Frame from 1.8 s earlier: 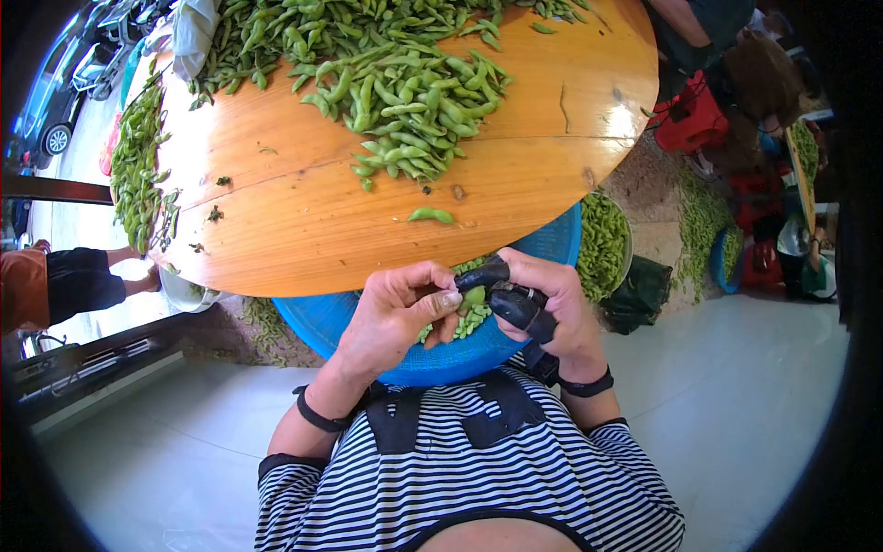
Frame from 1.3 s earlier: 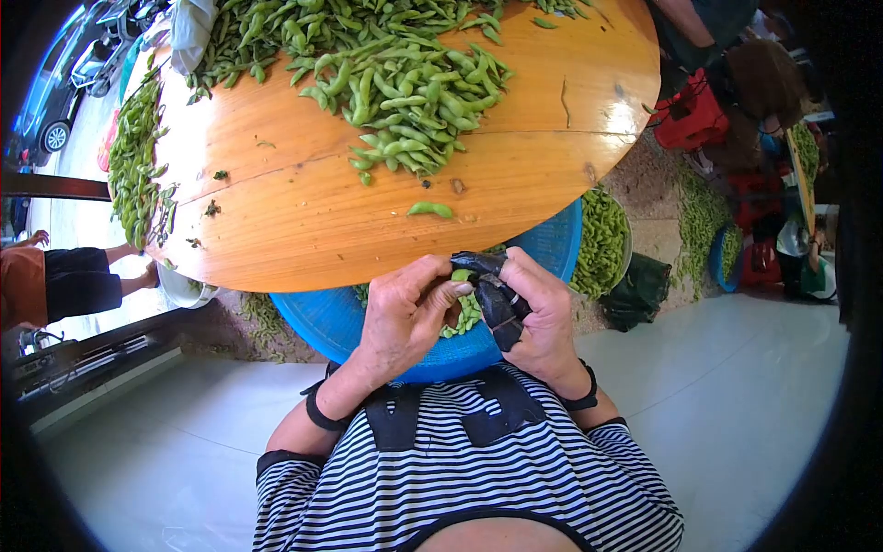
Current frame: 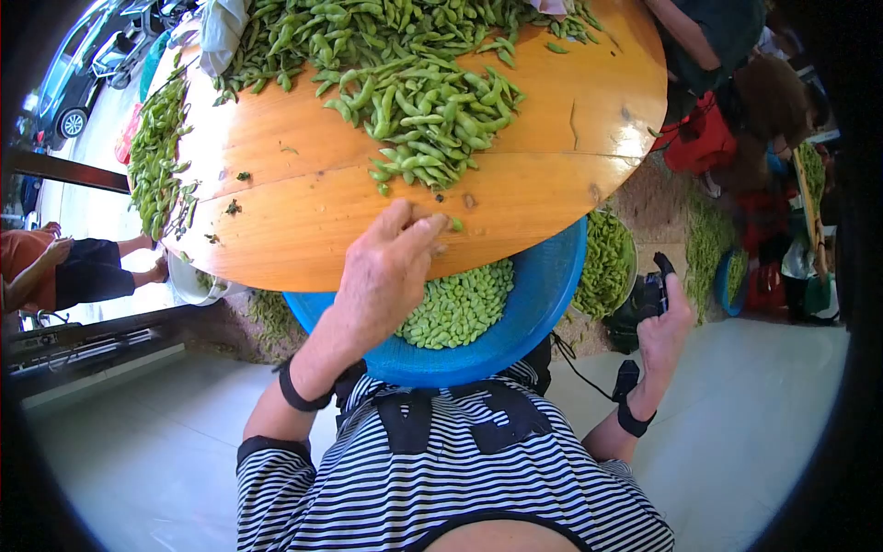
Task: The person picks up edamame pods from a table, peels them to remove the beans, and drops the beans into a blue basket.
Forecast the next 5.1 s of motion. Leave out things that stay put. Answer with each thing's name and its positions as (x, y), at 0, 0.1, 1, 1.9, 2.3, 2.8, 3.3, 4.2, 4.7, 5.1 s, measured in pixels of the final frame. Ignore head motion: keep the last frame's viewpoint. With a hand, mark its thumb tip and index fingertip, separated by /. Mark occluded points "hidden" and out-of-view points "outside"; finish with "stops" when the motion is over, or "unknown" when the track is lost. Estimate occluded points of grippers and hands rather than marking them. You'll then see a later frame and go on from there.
green edamame pod: (450, 224) (451, 222) (465, 289) (471, 301) (471, 290) (480, 296) (517, 273) (487, 292) stops
small green pod scrap: hidden hidden hidden hidden hidden hidden (304, 203) (237, 183) stops
left hand: (432, 250)/(443, 224) (428, 228)/(442, 203) (467, 293)/(467, 296) (467, 304)/(471, 298) (470, 294)/(481, 287) (468, 295)/(478, 293) (299, 207)/(324, 215) (485, 296)/(475, 301) (476, 298)/(474, 308) (468, 315)/(488, 290)
right hand: (654, 297)/(658, 280) (649, 298)/(652, 274) (494, 309)/(483, 281) (496, 318)/(497, 297) (491, 308)/(486, 281) (511, 300)/(492, 282) (531, 280)/(533, 254) (495, 302)/(494, 274) (520, 291)/(495, 268) (509, 291)/(503, 272)

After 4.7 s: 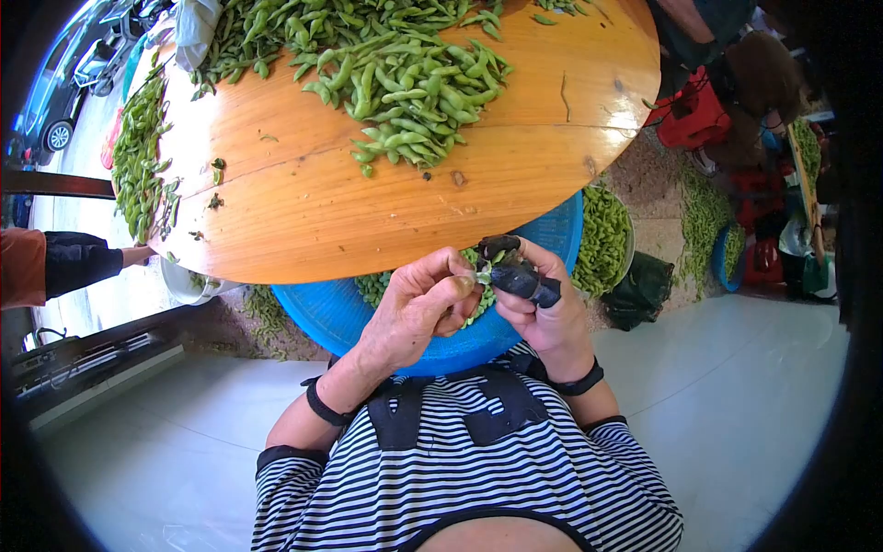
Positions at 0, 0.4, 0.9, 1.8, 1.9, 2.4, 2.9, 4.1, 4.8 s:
green edamame pod: hidden hidden (361, 149) (462, 255) (462, 254) (476, 271) (461, 276) hidden hidden
left hand: (469, 280)/(468, 291) (462, 299)/(482, 271) (349, 155)/(362, 132) (449, 267)/(446, 261) (449, 267)/(445, 258) (472, 282)/(464, 277) (450, 268)/(458, 282) (359, 178)/(359, 158) (350, 184)/(350, 175)
right hand: (516, 271)/(488, 247) (505, 271)/(497, 251) (664, 270)/(670, 230) (482, 284)/(474, 274) (484, 286)/(479, 275) (488, 288)/(481, 274) (481, 302)/(487, 279) (652, 265)/(657, 238) (509, 249)/(498, 218)

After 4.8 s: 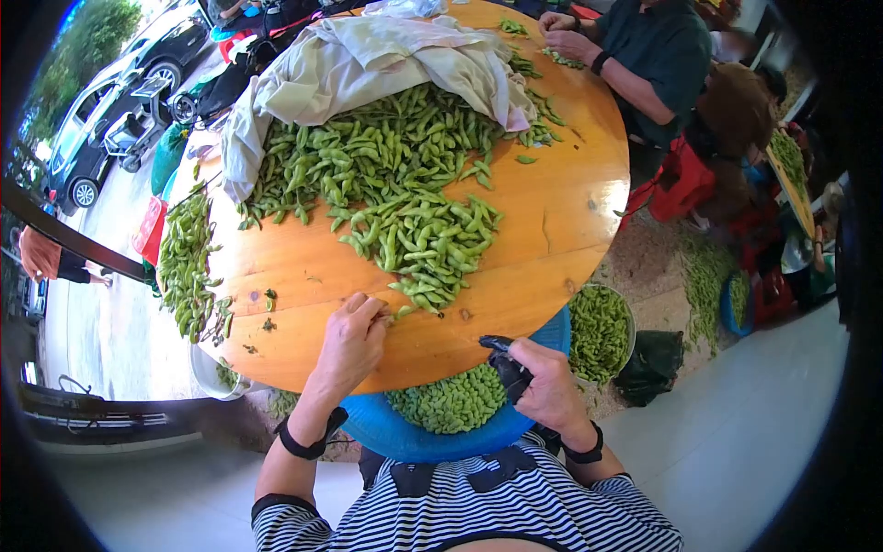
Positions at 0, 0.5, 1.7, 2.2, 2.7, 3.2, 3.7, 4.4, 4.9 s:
green edamame pod: (386, 319) (377, 338) (424, 362) (427, 365) (439, 374) (436, 359) (457, 356) hidden hidden
left hand: (384, 323)/(383, 315) (376, 344)/(372, 336) (417, 369)/(410, 364) (424, 366)/(408, 350) (432, 380)/(424, 361) (436, 359)/(427, 360) (447, 360)/(446, 371) (395, 322)/(398, 309) (387, 328)/(392, 312)
right hand: (504, 364)/(494, 343) (459, 386)/(452, 367) (441, 378)/(442, 366) (441, 370)/(429, 367) (465, 360)/(447, 371) (448, 376)/(451, 359) (474, 364)/(465, 361) (638, 354)/(635, 337) (518, 363)/(505, 348)

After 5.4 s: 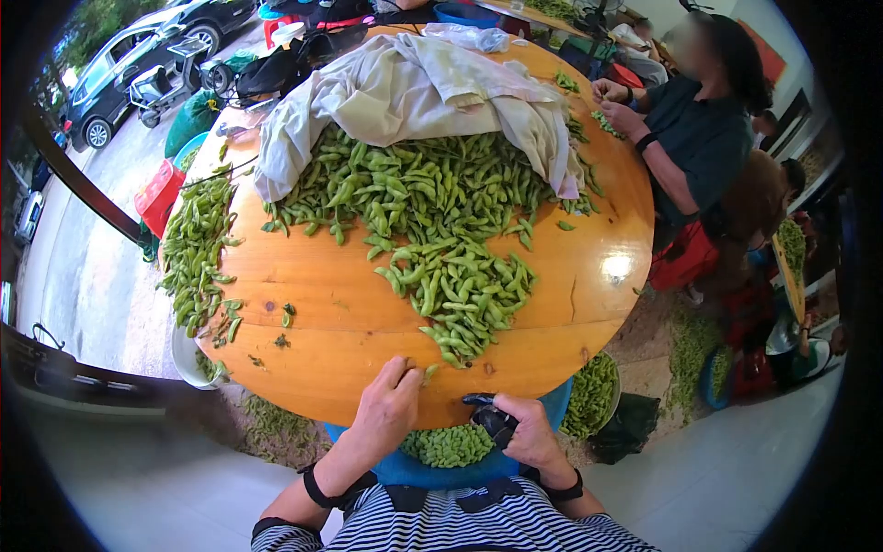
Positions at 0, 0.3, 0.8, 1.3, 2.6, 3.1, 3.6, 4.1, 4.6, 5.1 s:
short green edamame pod: (430, 371) (431, 365) (440, 374) (383, 346) (475, 420) (487, 423) (487, 429) (469, 440) (415, 434) (299, 318)
left hand: (417, 387)/(422, 371) (426, 385)/(432, 356) (411, 390)/(423, 374) (376, 362)/(380, 358) (472, 435)/(465, 428) (483, 427)/(474, 414) (480, 430)/(468, 412) (461, 448)/(462, 427) (400, 441)/(411, 425) (418, 352)/(431, 335)
right hand: (482, 418)/(485, 414) (479, 410)/(476, 405) (487, 422)/(472, 404) (481, 417)/(468, 402) (485, 427)/(484, 401) (499, 432)/(497, 405) (503, 443)/(494, 429) (495, 452)/(488, 434) (540, 429)/(540, 399) (549, 422)/(550, 409)

